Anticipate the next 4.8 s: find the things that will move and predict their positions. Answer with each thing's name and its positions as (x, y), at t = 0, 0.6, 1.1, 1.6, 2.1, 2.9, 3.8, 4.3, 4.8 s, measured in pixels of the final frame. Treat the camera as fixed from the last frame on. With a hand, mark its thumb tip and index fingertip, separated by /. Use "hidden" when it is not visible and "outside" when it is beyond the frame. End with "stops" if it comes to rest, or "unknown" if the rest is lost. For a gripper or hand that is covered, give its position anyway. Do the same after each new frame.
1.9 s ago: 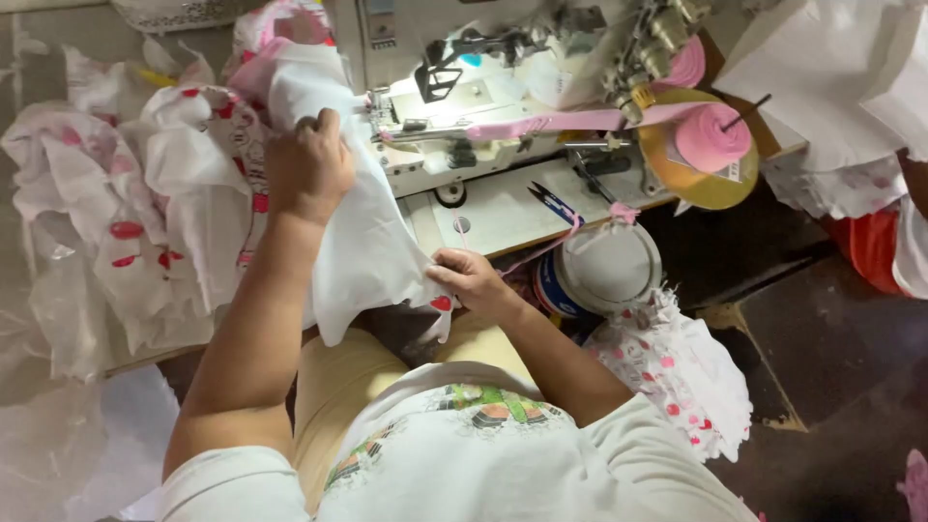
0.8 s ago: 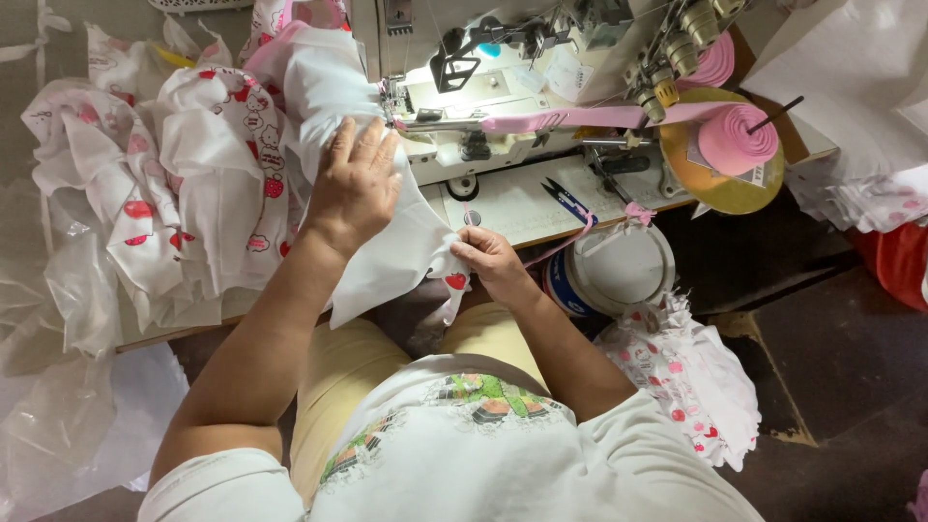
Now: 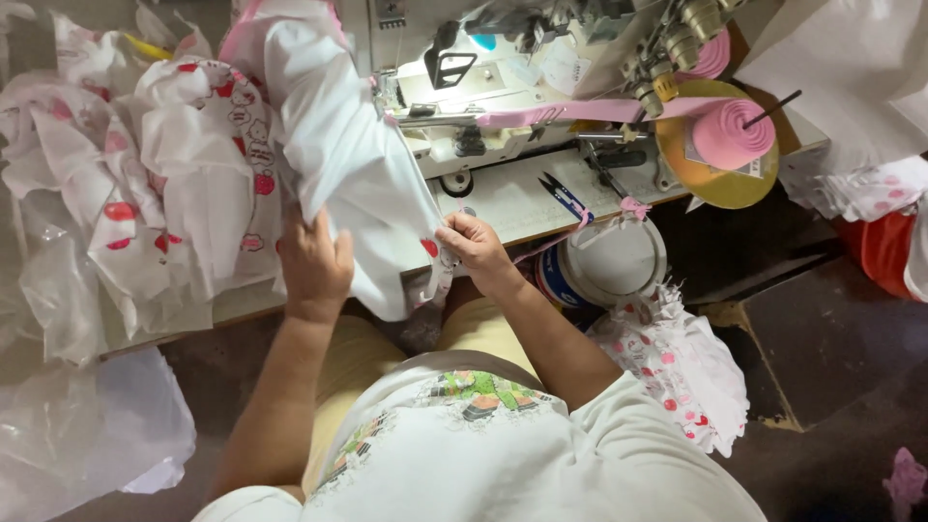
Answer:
white strawberry-print garment piece: (355, 174) (349, 136) (354, 148) (386, 196) (375, 178) (328, 129) (295, 66) (301, 47) (339, 192)
left hand: (339, 227)/(323, 195) (309, 131)/(288, 100) (405, 294)/(410, 288) (369, 274)/(383, 268) (345, 252)/(365, 247) (301, 109)/(313, 97) (346, 107)/(349, 72) (311, 62)/(329, 39) (337, 222)/(336, 220)
right hand: (439, 231)/(441, 240) (425, 229)/(425, 239) (419, 214)/(423, 217) (563, 198)/(557, 191) (421, 191)/(417, 204) (414, 199)/(410, 203) (400, 167)/(396, 145) (397, 163)/(392, 125) (399, 198)/(376, 185)

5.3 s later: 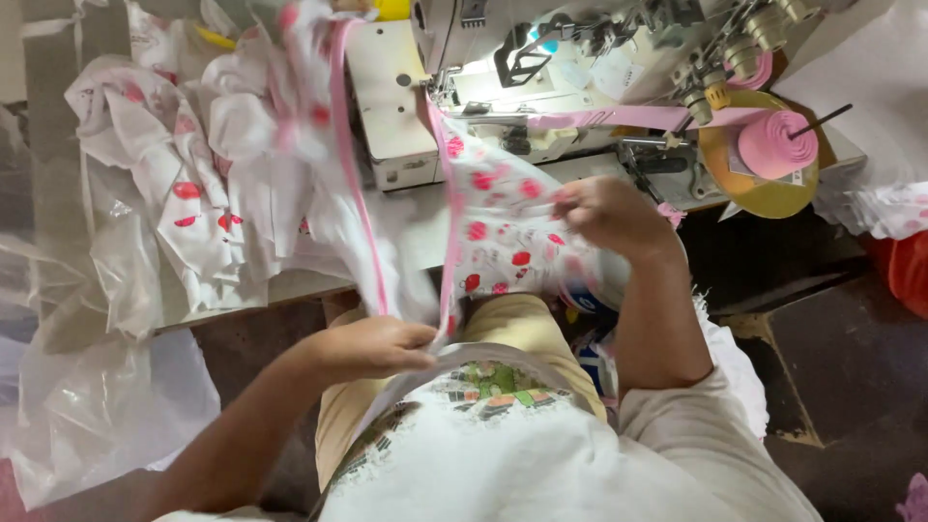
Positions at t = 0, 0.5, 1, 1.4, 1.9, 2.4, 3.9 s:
white strawberry-print garment piece: (464, 232) (321, 200) (392, 203) (392, 204) (402, 200) (405, 172) (374, 100)
left hand: (424, 350)/(422, 327) (330, 279)/(335, 259) (423, 164)/(438, 142) (427, 170)/(433, 130) (440, 161)/(436, 118) (424, 209)/(432, 200) (358, 134)/(370, 129)
right hand: (556, 217)/(545, 216) (386, 262)/(389, 236) (429, 184)/(436, 131) (438, 180)/(431, 155) (466, 185)/(459, 177) (485, 193)/(486, 199) (447, 142)/(438, 130)

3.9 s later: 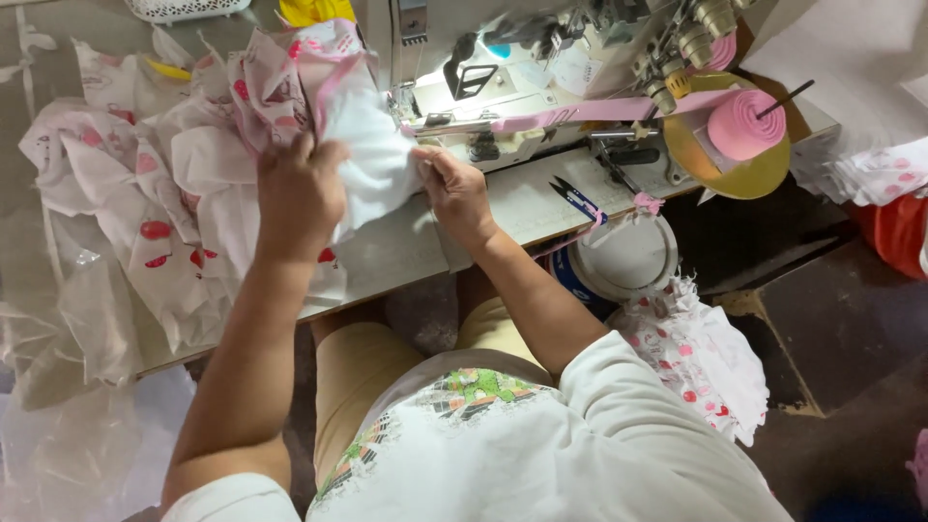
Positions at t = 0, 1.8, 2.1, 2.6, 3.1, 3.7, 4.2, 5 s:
white strawberry-print garment piece: (341, 130) (242, 237) stops
white strawberry-print garment piece: hidden (297, 325) (401, 295) (312, 276) (315, 303) (287, 309) (293, 314) (356, 208)
left hand: (330, 164)/(341, 157) outside (310, 284)/(302, 250) (153, 274)/(167, 271) (255, 287)/(267, 262) (221, 317)/(217, 303) (250, 311)/(267, 313) (359, 176)/(360, 174)
right hand: (421, 163)/(410, 152) (366, 286)/(326, 245) (424, 254)/(407, 230) (436, 265)/(411, 233) (397, 334)/(410, 332) (376, 349)/(377, 351) (377, 345)/(379, 349) (435, 257)/(438, 260)

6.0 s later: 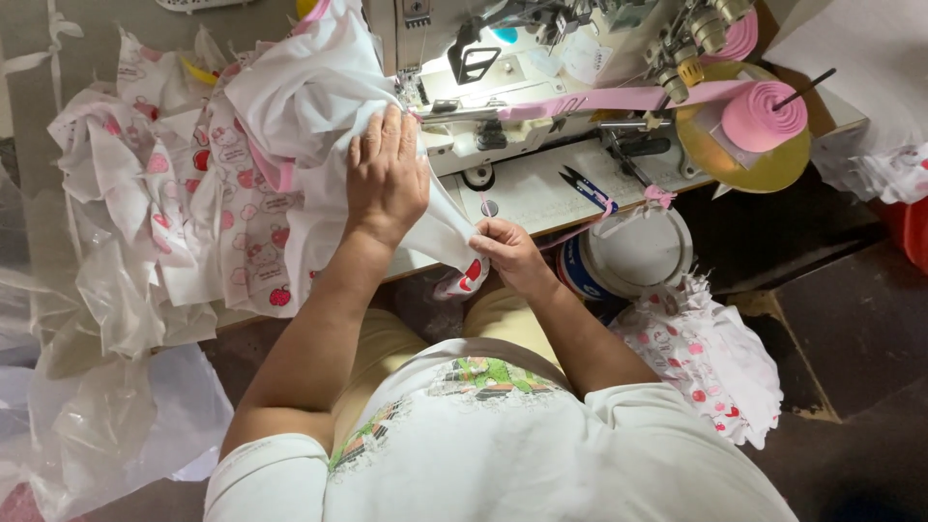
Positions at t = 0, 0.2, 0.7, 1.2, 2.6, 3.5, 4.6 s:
white strawberry-print garment piece: (370, 160) (377, 154) (367, 141) (372, 117) (391, 169) (357, 123) (332, 68)
left hand: (419, 157)/(409, 117) (418, 148)/(398, 106) (346, 191)/(327, 174) (325, 104)/(308, 72) (397, 273)/(418, 265) (332, 95)/(337, 67) (317, 71)/(336, 37)
right hand: (468, 240)/(468, 245) (466, 233)/(467, 240) (452, 231)/(454, 239) (435, 188)/(443, 204) (455, 174)/(450, 175) (434, 171)/(437, 186) (406, 204)/(396, 181)

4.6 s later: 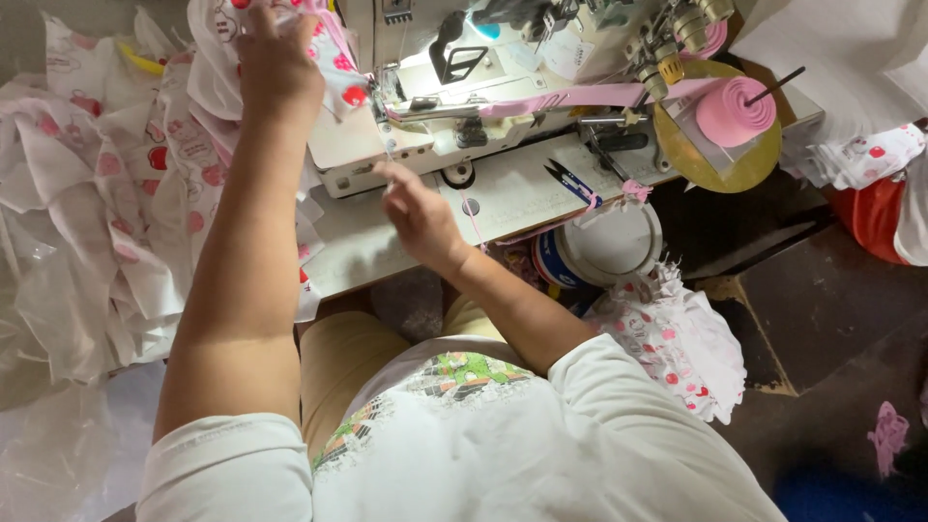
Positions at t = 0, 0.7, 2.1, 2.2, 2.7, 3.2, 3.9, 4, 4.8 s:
white strawberry-print garment piece: (297, 58) (302, 176) (302, 176) (302, 176) (376, 190) (446, 194) (420, 233) (401, 254) (308, 193)
left hand: (281, 62)/(301, 24) (406, 340)/(424, 339) (397, 243)/(407, 187) (352, 221)/(335, 146) (410, 321)/(422, 300) (348, 250)/(354, 224) (371, 350)/(360, 333) (376, 323)/(371, 309) (348, 156)/(360, 145)
right hand: (384, 203)/(373, 180) (563, 199)/(555, 201) (578, 294)/(581, 276) (586, 276)/(593, 252) (420, 210)/(395, 208) (593, 250)/(585, 232) (551, 216)/(586, 231) (445, 259)/(448, 264) (374, 228)/(376, 230)

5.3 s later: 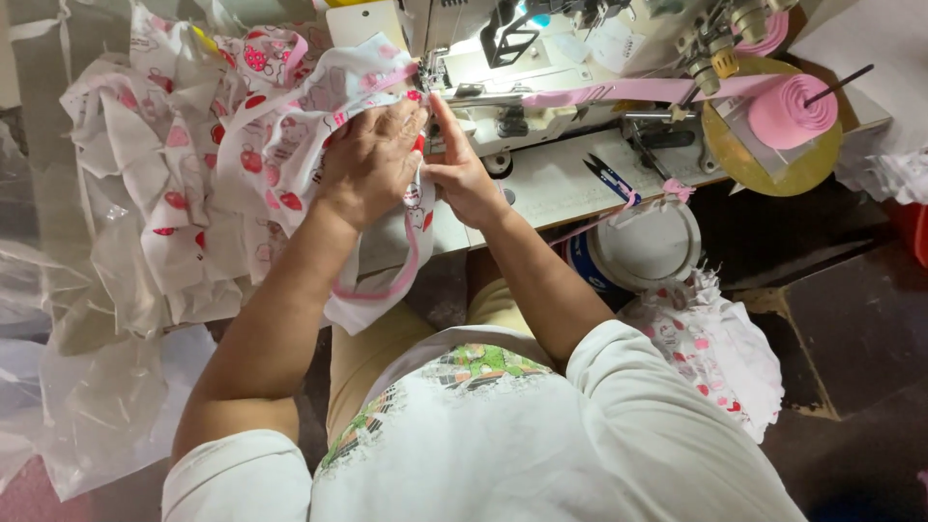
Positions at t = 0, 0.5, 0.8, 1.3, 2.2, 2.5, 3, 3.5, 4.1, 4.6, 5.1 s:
white strawberry-print garment piece: (348, 160) (375, 171) (390, 153) (390, 162) (393, 161) (402, 159) (402, 137) (414, 169) (399, 172) (382, 123) (312, 93)
left hand: (415, 152)/(426, 109) (446, 135)/(434, 101) (429, 207)/(442, 192) (433, 198)/(419, 137) (440, 205)/(431, 147) (411, 142)/(405, 103) (382, 77)/(388, 47) (374, 227)/(352, 213) (360, 250)/(369, 238) (322, 127)/(340, 129) unknown
right hand: (416, 169)/(433, 98) (492, 193)/(483, 190) (485, 192)/(490, 196) (466, 189)/(459, 182) (485, 197)/(478, 191) (476, 205)/(462, 200) (457, 192)/(455, 197) (461, 191)/(462, 180) (476, 191)/(472, 171) (465, 155)/(465, 131) (419, 154)/(411, 136)

